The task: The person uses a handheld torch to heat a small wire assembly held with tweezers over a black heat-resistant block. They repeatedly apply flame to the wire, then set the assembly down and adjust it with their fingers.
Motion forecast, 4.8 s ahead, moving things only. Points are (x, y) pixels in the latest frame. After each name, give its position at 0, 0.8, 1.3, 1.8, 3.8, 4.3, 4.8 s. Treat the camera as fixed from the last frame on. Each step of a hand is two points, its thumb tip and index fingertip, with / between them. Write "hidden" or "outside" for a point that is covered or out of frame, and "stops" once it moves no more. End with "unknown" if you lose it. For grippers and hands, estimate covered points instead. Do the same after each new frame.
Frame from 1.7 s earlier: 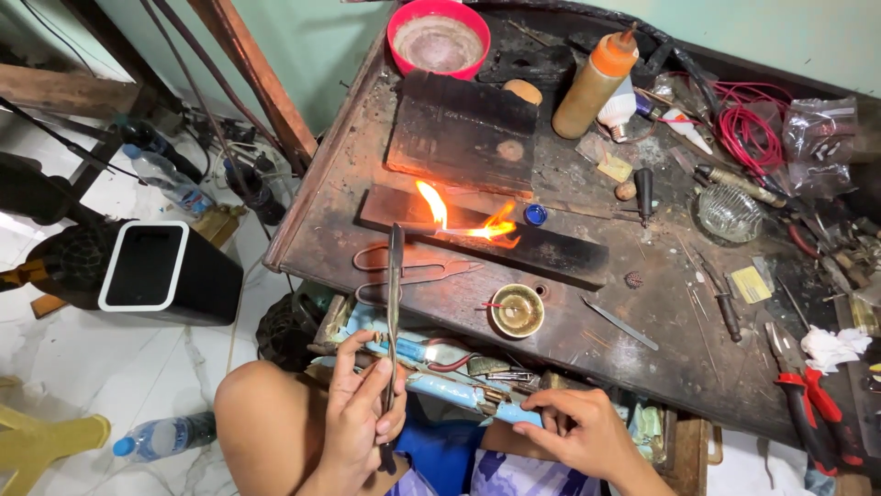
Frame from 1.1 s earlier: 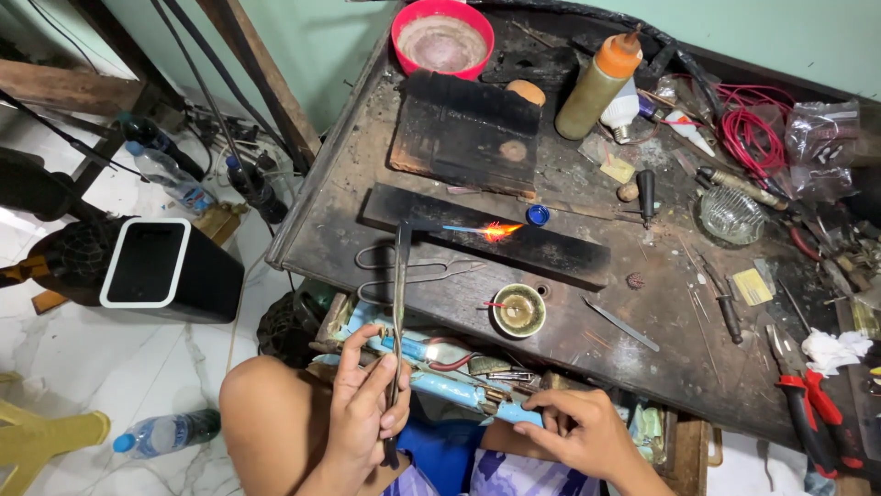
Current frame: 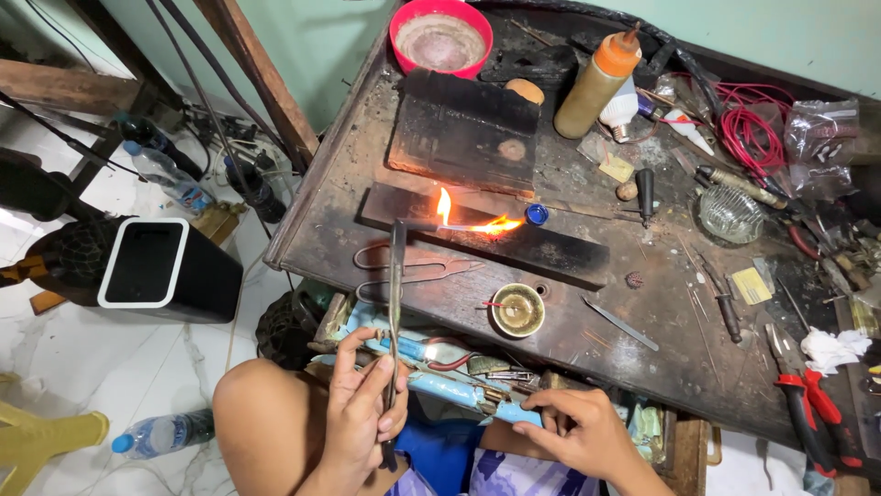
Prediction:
handheld gas torch: (394, 331) (402, 328) (346, 315) (255, 123) hidden hidden hidden
blue-lined wooden tool drawer: (480, 383) (480, 383) (480, 383) (480, 383) (492, 383) (488, 388) (484, 421)
left hand: (387, 361)/(379, 334) (395, 357)/(389, 327) (347, 346)/(334, 322) (247, 128)/(235, 92) unknown
right hand: (517, 426)/(524, 411) (517, 426)/(524, 411) (517, 427)/(524, 412) (516, 426)/(527, 415) (513, 434)/(520, 403) (505, 438)/(515, 425) outside

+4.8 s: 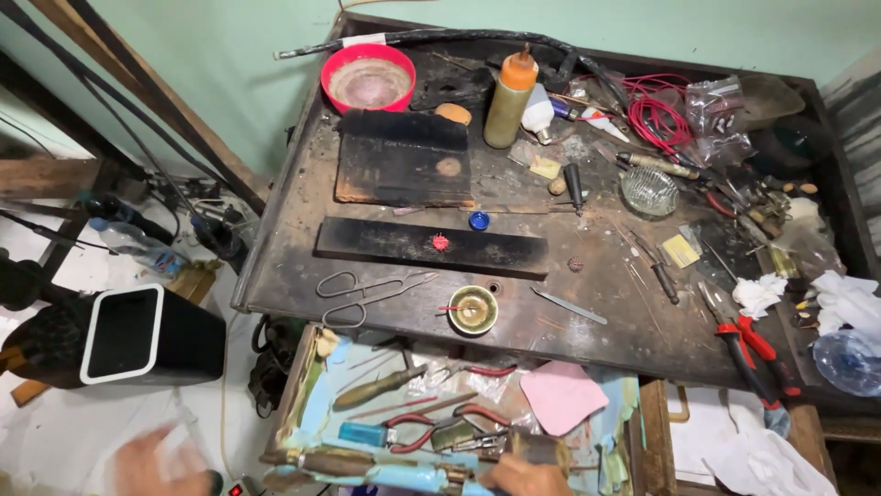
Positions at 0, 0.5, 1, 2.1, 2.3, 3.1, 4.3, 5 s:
small wire jewelry assembly: (439, 242) (439, 242) (439, 242) (437, 242) (438, 244) (450, 240) (502, 306) (523, 289)
metal tweezers: (570, 306) (570, 306) (561, 304) (401, 246) (401, 247) (436, 270) (533, 349) (519, 332)
right hand: (468, 495)/(477, 493) (555, 365)/(543, 363) (566, 306)/(563, 299) (546, 315)/(546, 308) (547, 315)/(548, 307) (546, 320)/(546, 314) (581, 394)/(564, 354) (558, 343)/(539, 329)

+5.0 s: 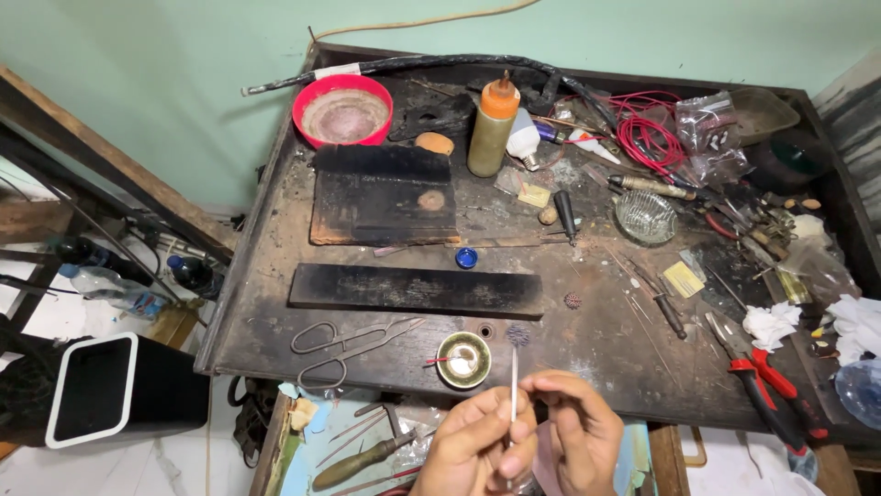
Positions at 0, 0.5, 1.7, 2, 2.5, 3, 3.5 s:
small wire jewelry assembly: (518, 335) (521, 355) (600, 371) (597, 373) (581, 379) (571, 385) (554, 374)
metal tweezers: (515, 391) (511, 403) (558, 411) (552, 411) (534, 407) (526, 410) (514, 404)
left hand: (512, 405)/(517, 428) (505, 418)/(510, 425) (549, 415)/(555, 421) (545, 412)/(549, 427) (525, 407)/(533, 427) (517, 409)/(522, 428) (501, 411)/(509, 420)
right hand: (559, 409)/(537, 390) (526, 407)/(509, 443) (559, 413)/(546, 426) (555, 411)/(542, 426) (534, 414)/(530, 422) (524, 416)/(524, 422) (518, 410)/(510, 424)

